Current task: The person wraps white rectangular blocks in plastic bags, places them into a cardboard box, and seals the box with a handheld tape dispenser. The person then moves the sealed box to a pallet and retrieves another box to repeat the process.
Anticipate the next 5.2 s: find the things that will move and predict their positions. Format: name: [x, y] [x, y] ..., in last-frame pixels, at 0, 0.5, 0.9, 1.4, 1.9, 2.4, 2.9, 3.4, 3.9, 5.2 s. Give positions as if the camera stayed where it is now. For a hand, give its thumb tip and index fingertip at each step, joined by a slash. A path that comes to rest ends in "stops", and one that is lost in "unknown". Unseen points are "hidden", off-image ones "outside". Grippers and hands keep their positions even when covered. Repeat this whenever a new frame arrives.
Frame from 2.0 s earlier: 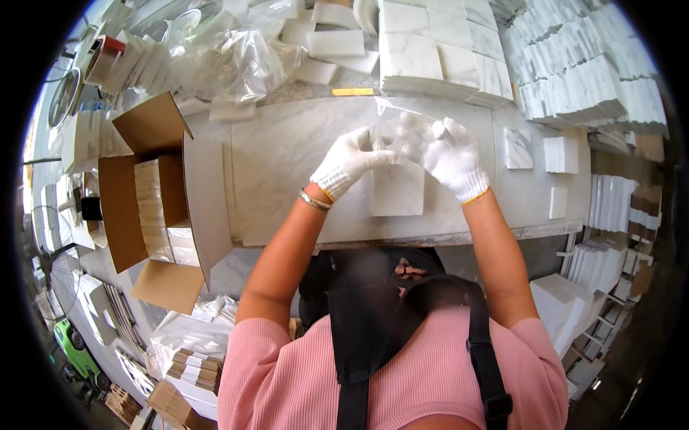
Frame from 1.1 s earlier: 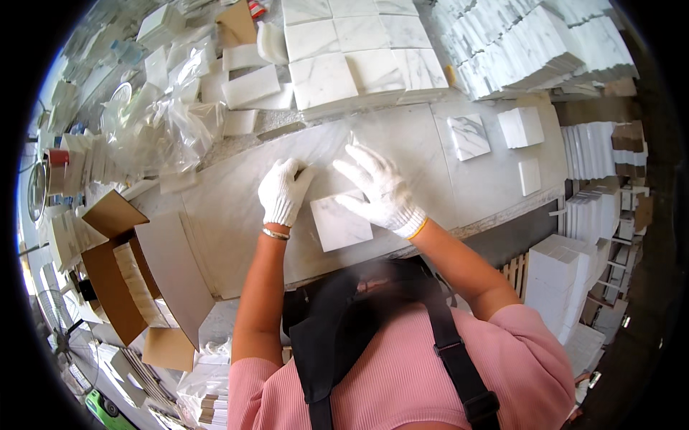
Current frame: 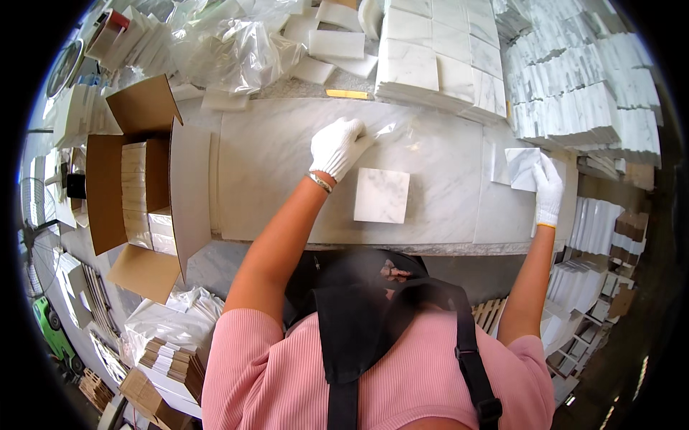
grey-veined marble tile: [522, 169] [385, 195] [379, 196] [373, 201] [364, 198] [364, 198] [364, 198] hidden hidden hidden
white marble tile: [555, 176] [555, 176] [555, 176] [555, 176] [555, 176] [558, 181] [396, 200] [379, 196] stops
clear plastic bag: [390, 132] [393, 132] [397, 133] [395, 134] [389, 129] [388, 129] [391, 129] [393, 131] [396, 134] [399, 235]
left hand: [372, 139]/[358, 139] [373, 138]/[363, 137] [373, 137]/[364, 138] [371, 140]/[359, 138] [362, 142]/[347, 142] [363, 142]/[348, 143] [369, 139]/[356, 137] [374, 137]/[361, 136] [386, 125]/[372, 126] [364, 248]/[373, 237]
right hand: [535, 164]/[537, 152] [386, 187]/[379, 159] [383, 218]/[366, 170] [378, 217]/[361, 176] [539, 165]/[562, 157] [549, 178]/[564, 171] [399, 227]/[391, 177] [384, 220]/[372, 174] [416, 139]/[447, 106] [479, 185]/[458, 178]

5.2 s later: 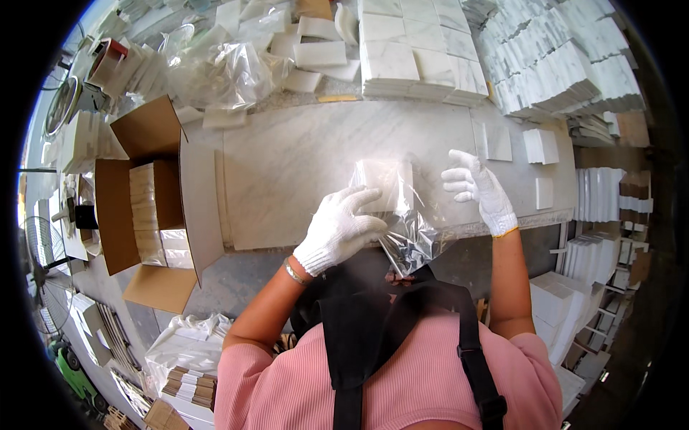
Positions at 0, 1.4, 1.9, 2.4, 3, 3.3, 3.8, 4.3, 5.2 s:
white marble tile: [390, 62] [390, 62] [390, 62] [390, 62] [382, 65] [391, 105] [376, 188] [389, 183] [389, 183]
clear plastic bag: [406, 220] [387, 224] [382, 209] [381, 210] [375, 203] [376, 201] [370, 213] [374, 218] [386, 196]
left hand: [374, 238]/[381, 225] [369, 244]/[368, 243] [362, 239]/[356, 244] [363, 241]/[357, 242] [369, 237]/[362, 239] [371, 235]/[363, 238] [369, 235]/[362, 238] [366, 238]/[360, 238] [344, 206]/[364, 197]
right hand: [473, 159]/[453, 159] [413, 226]/[413, 215] [433, 218]/[442, 206] [416, 153]/[423, 132] [398, 87]/[373, 42] [412, 136]/[383, 74] [396, 209]/[370, 159] [407, 204]/[429, 151] [445, 187]/[424, 183]

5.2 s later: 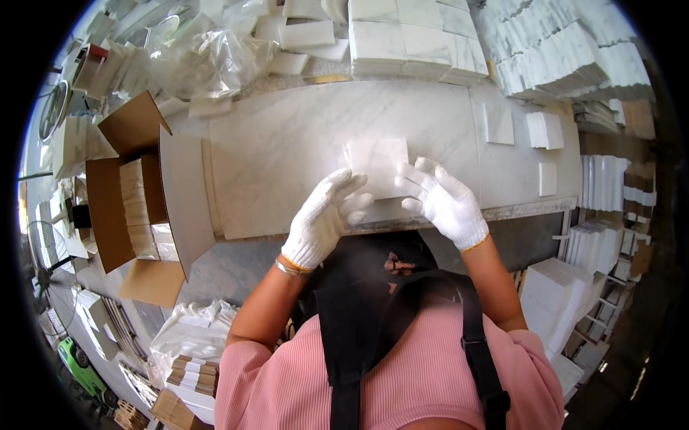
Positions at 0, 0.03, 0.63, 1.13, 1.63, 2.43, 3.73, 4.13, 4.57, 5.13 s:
stack of white marble tiles: [377, 168] [377, 168] [378, 171] [378, 198] [380, 218] [370, 205] [361, 165] [359, 155] [363, 156] [236, 172]
white marble tile: [379, 167] [379, 167] [378, 172] [378, 200] [378, 223] [369, 220] hidden hidden hidden hidden
clear plastic bag: [377, 181] [377, 178] [378, 171] [379, 198] [382, 218] [371, 205] [361, 165] [359, 156] [363, 157] [236, 172]
left hand: [331, 193]/[353, 182] [333, 192]/[353, 177] [373, 163]/[360, 132] [374, 183]/[367, 164] [390, 204]/[384, 183] [363, 208]/[359, 162] [357, 194]/[335, 137] [360, 184]/[344, 127] [354, 185]/[346, 128] [243, 228]/[207, 122]
right hand: [441, 171]/[418, 167] [441, 170]/[417, 161] [383, 175]/[390, 129] [389, 199]/[393, 169] [393, 226]/[408, 207] [380, 218]/[400, 183] [375, 193]/[381, 127] [372, 195]/[359, 122] [383, 174]/[355, 122] [281, 210]/[192, 112]

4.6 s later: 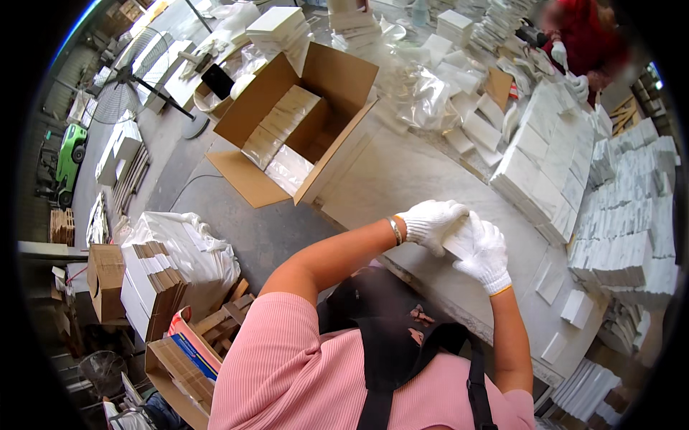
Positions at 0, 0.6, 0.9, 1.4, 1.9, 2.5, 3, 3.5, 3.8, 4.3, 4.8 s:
stack of white marble tiles: [460, 239] [435, 178] [322, 103] [320, 128] [321, 149] [314, 140] stops
clear plastic bag: [460, 239] [435, 178] [322, 103] [320, 128] [321, 149] [314, 140] stops
clear plastic bag: hidden hidden hidden hidden hidden hidden hidden hidden [399, 72] [392, 39] [416, 74]
bunch of clear plastic bags: hidden hidden hidden hidden hidden hidden hidden [390, 63] [392, 70] [389, 33] [411, 61]
left hand: [440, 252]/[464, 212] [401, 211]/[433, 137] [310, 132]/[328, 76] [302, 142]/[328, 104] [301, 150]/[321, 132] [294, 137]/[313, 123] [348, 90]/[361, 73] [394, 73]/[401, 37] [408, 80]/[408, 57] [415, 2]/[405, 4] [418, 38]/[414, 38]
right hand: [460, 261]/[472, 212] [432, 222]/[447, 128] [340, 137]/[339, 64] [330, 154]/[337, 97] [332, 172]/[344, 131] [362, 150]/[379, 119] [440, 260]/[465, 247] [437, 260]/[458, 251] [436, 265]/[456, 256] [436, 264]/[456, 254] [443, 215]/[453, 205]

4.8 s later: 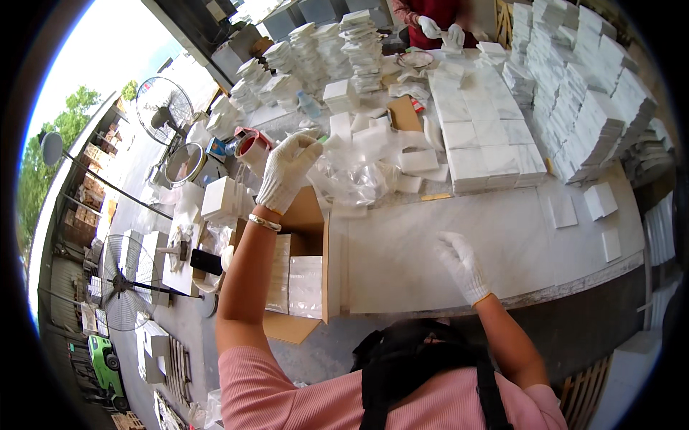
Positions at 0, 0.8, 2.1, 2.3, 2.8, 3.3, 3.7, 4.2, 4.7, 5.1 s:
clear plastic bag: [336, 174] [361, 185] [548, 195] [555, 226] [514, 247] [499, 269] [485, 284] [487, 287] [472, 288] [472, 288]
bunch of clear plastic bags: [325, 169] [320, 166] [436, 208] [415, 185] [321, 160] [354, 175] stops
left hand: [317, 147]/[315, 148] [284, 135]/[294, 138] [431, 267]/[466, 229] [438, 234]/[450, 227] [323, 175]/[325, 158] [442, 239]/[437, 221] [469, 292]/[449, 276] [450, 302]/[441, 300] [428, 325]/[419, 325] [433, 327]/[424, 328]
right hand: [436, 251]/[439, 236] [418, 212]/[421, 218] [579, 212]/[569, 219] [580, 242]/[571, 245] [530, 253]/[525, 255] [479, 291]/[479, 286] [459, 320]/[461, 313] [470, 347]/[472, 335] [503, 264]/[514, 252] [481, 260]/[492, 253]

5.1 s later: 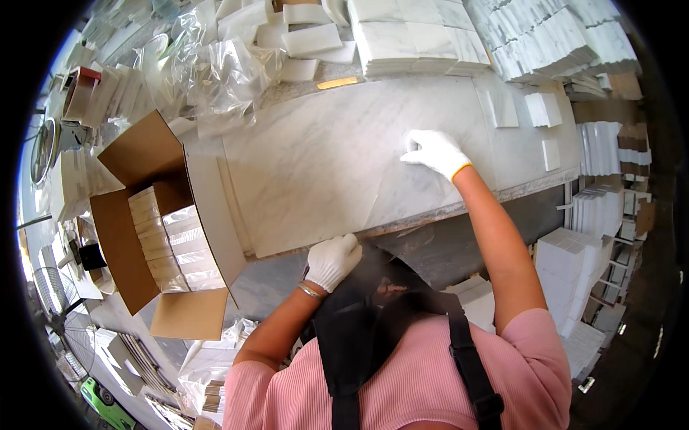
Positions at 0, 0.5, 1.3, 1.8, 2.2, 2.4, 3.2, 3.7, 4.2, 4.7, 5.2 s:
clear plastic bag: [396, 193] [388, 199] [361, 201] [367, 179] [384, 173] [383, 174] [379, 176] [379, 161] [374, 148] [377, 137] [382, 141]
left hand: [358, 245]/[348, 249] [355, 250]/[347, 254] [353, 239]/[340, 239] [361, 179]/[360, 180] [364, 171]/[365, 169] [367, 171]/[367, 168] [365, 164]/[359, 172] [356, 160]/[352, 166] [345, 131]/[335, 133] [346, 125]/[333, 125] [349, 134]/[337, 133]
right hand: [404, 159]/[416, 150] [401, 162]/[404, 155] [369, 188]/[368, 176] [380, 178]/[357, 147] [395, 155]/[391, 153] [385, 149]/[365, 127] [377, 181]/[355, 141] [407, 156]/[405, 155] [398, 125]/[408, 127] [404, 105]/[410, 93] [405, 64]/[406, 52]

